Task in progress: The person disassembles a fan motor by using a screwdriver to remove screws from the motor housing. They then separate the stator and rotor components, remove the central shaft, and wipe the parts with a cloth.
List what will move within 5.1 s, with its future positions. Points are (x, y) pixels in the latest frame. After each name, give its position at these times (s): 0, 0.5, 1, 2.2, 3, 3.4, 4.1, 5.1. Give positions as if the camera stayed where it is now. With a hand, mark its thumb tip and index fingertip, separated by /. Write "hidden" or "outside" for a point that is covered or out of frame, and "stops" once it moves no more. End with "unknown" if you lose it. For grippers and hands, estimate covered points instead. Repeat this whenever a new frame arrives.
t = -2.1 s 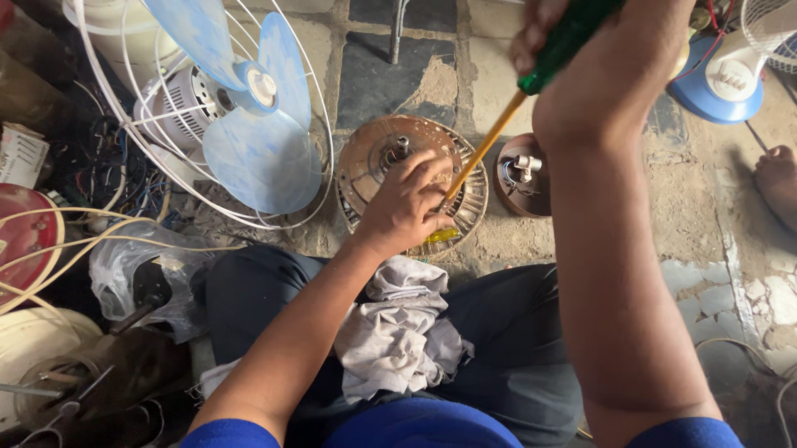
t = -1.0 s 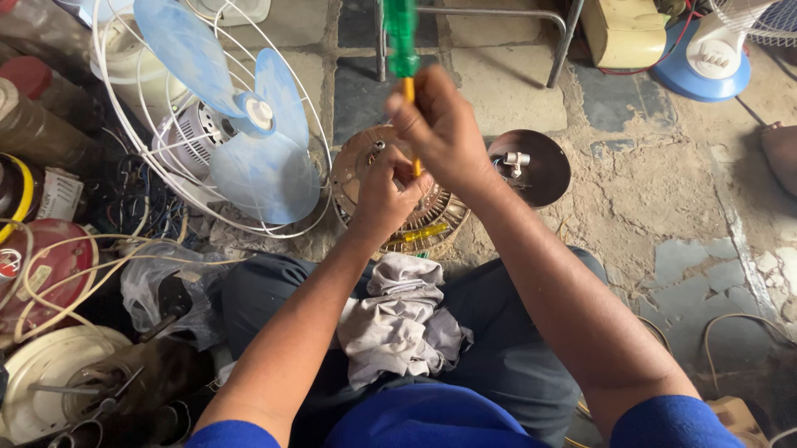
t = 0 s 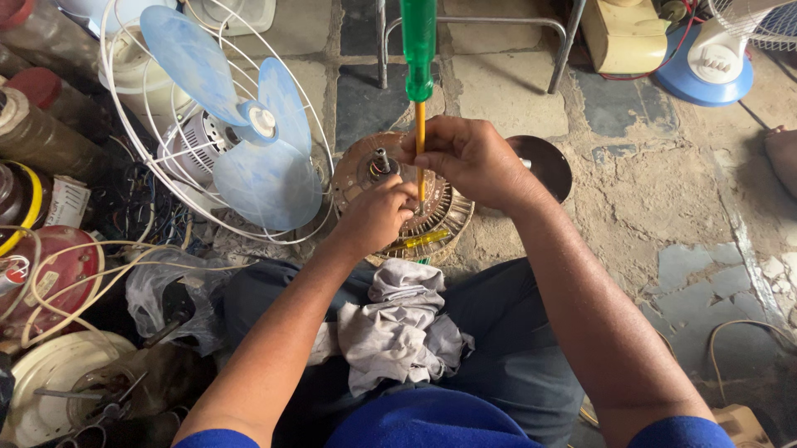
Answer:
green-handled screwdriver with yellow shaft: (420, 106) (418, 110) (409, 112) (471, 164) hidden hidden (454, 212) (454, 212)
left hand: (414, 215)/(412, 202) (419, 220)/(420, 208) (412, 223)/(420, 202) (421, 226)/(426, 216) (425, 221)/(417, 211) (422, 221)/(414, 216) (409, 258)/(405, 257) (382, 206)/(355, 176)
right hand: (415, 159)/(409, 142) (411, 176)/(412, 161) (412, 172)/(413, 154) (485, 201)/(487, 187) (466, 219)/(469, 218) (468, 229)/(471, 228) (493, 207)/(487, 199) (534, 182)/(536, 179)

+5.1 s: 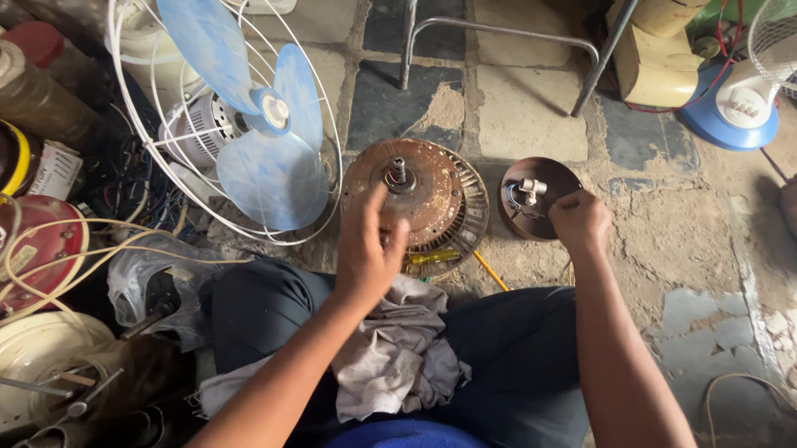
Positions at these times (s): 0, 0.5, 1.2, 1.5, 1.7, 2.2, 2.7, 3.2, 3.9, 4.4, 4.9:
rusty brown round motor cover: (402, 190) (406, 190) (423, 196) (440, 190) (419, 186) (378, 164) (371, 166) (368, 161) (380, 165) (384, 171) (433, 193)
copper-wound stator in its housing: hidden hidden (451, 217) (447, 207) (444, 201) (403, 174) (402, 174) (396, 171) (401, 184) (406, 186) hidden
left hand: (403, 221)/(379, 188) (408, 170)/(400, 161) (381, 147)/(393, 161) (393, 148)/(402, 156) (373, 139)/(386, 153) (336, 131)/(358, 146) (333, 135)/(354, 151) (332, 134)/(355, 152) (343, 133)/(362, 152) (349, 136)/(366, 155) (435, 160)/(423, 165)
right hand: (560, 209)/(562, 205) (605, 205)/(607, 196) (480, 251)/(480, 184) (474, 218)/(480, 165) (450, 223)/(470, 162) (399, 218)/(419, 129) (381, 193)/(437, 133) (363, 203)/(434, 123) (393, 196)/(443, 148) (399, 200)/(446, 150) (476, 183)/(472, 178)

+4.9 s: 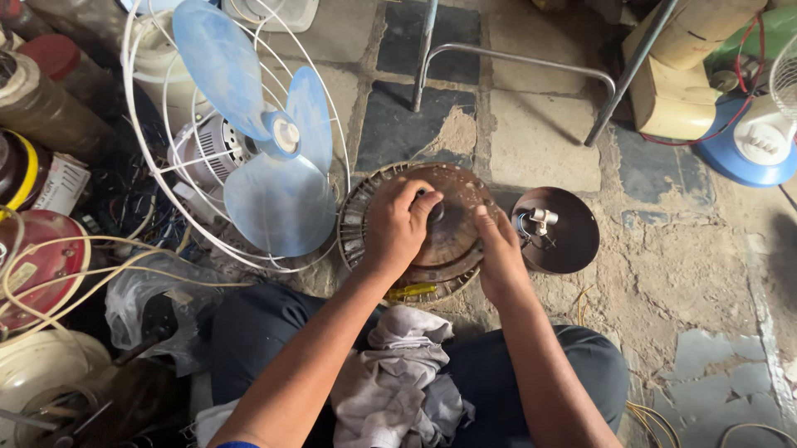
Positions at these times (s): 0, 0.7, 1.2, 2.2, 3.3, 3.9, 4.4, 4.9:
rusty brown round motor cover: (438, 218) (439, 214) (433, 214) (434, 217) (418, 217) stops
left hand: (443, 190)/(430, 192) (385, 181)/(381, 199) (394, 192)/(382, 195) (429, 290)/(427, 271) (432, 212)/(430, 205) (427, 213)/(426, 204) (435, 205)/(425, 188) (435, 203)/(431, 191)
right hand: (483, 211)/(479, 202) (485, 208)/(495, 207) (474, 208)/(483, 206) (485, 167)/(485, 150) (454, 217)/(453, 203) (443, 190)/(445, 185) (452, 220)/(451, 202) (434, 194)/(438, 191)

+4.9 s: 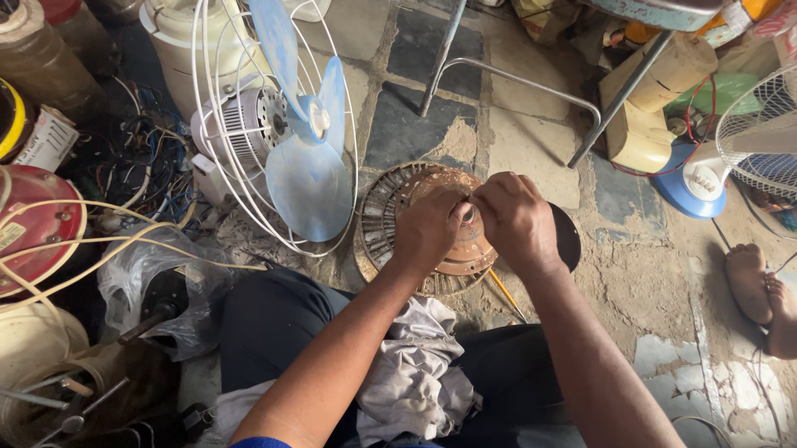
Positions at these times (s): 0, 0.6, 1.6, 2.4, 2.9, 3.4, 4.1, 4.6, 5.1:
rusty brown round motor cover: (453, 220) (453, 220) (453, 220) (449, 224) (451, 217) outside (536, 314) (541, 319) (547, 315)
left hand: (467, 208)/(463, 197) (456, 212)/(466, 198) (468, 208)/(468, 196) (409, 199)/(396, 212) (398, 199)/(393, 204) (715, 76)/(717, 67) (534, 319)/(537, 318) (505, 318)/(507, 317) (512, 308)/(524, 309)
right hand: (474, 200)/(479, 197) (494, 197)/(489, 195) (473, 205)/(485, 195) (500, 214)/(489, 213) (488, 204)/(483, 210) outside (548, 303)/(517, 291) (554, 308)/(523, 301) (558, 308)/(531, 304)

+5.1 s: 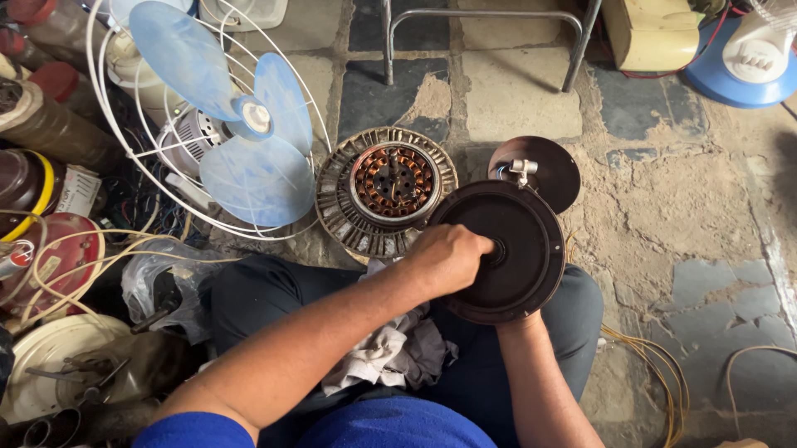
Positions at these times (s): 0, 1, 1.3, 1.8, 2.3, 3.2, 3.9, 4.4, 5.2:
rusty brown round motor cover: (494, 251) (502, 252) (504, 254) (505, 260) (526, 256) (626, 255) stops
metal rotor ring: (394, 183) (394, 183) (394, 183) (394, 183) (394, 183) (394, 183) (397, 184) (395, 181) (403, 141)
left hand: (470, 251)/(487, 251) (508, 270)/(505, 253) (540, 316)/(554, 292) (442, 248)/(440, 236) (471, 240)/(468, 238) (353, 170)/(345, 166) (382, 231)/(355, 157) (389, 239)/(355, 157) (383, 200)/(330, 132)
right hand: (530, 242)/(491, 244) (552, 252)/(505, 256) (557, 257)/(507, 254) (561, 258)/(502, 244) (591, 263)/(559, 246) (633, 265)/(618, 267) (408, 237)/(438, 147) (407, 238)/(435, 145) (420, 205)/(466, 123)

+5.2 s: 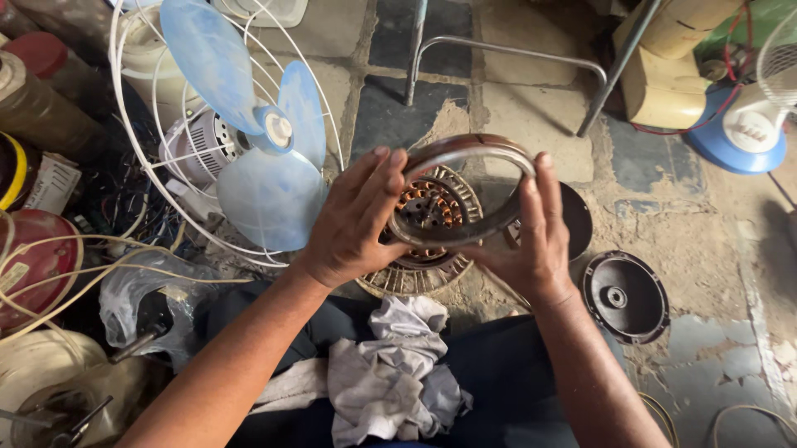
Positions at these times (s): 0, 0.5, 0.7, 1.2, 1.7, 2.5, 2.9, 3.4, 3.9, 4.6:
metal rotor ring: (463, 190) (529, 215) (564, 220) (572, 235) (588, 212) (616, 218) (612, 213) (608, 206) (605, 204) (576, 220)
left hand: (421, 240)/(395, 177) (424, 226)/(420, 253) (453, 232)/(467, 237) (422, 254)/(391, 196) (438, 252)/(406, 191) (445, 257)/(410, 197) (437, 257)/(407, 202) (441, 265)/(408, 210) (427, 247)/(392, 194) (437, 252)/(398, 196)
right hand: (456, 247)/(533, 181) (559, 203)/(693, 174) (599, 182)/(656, 156) (612, 230)/(618, 219) (612, 231)/(632, 226) (565, 231)/(538, 221) (563, 229)/(548, 221) (562, 222)/(551, 217) (565, 222)/(557, 218) (578, 243)/(582, 245)

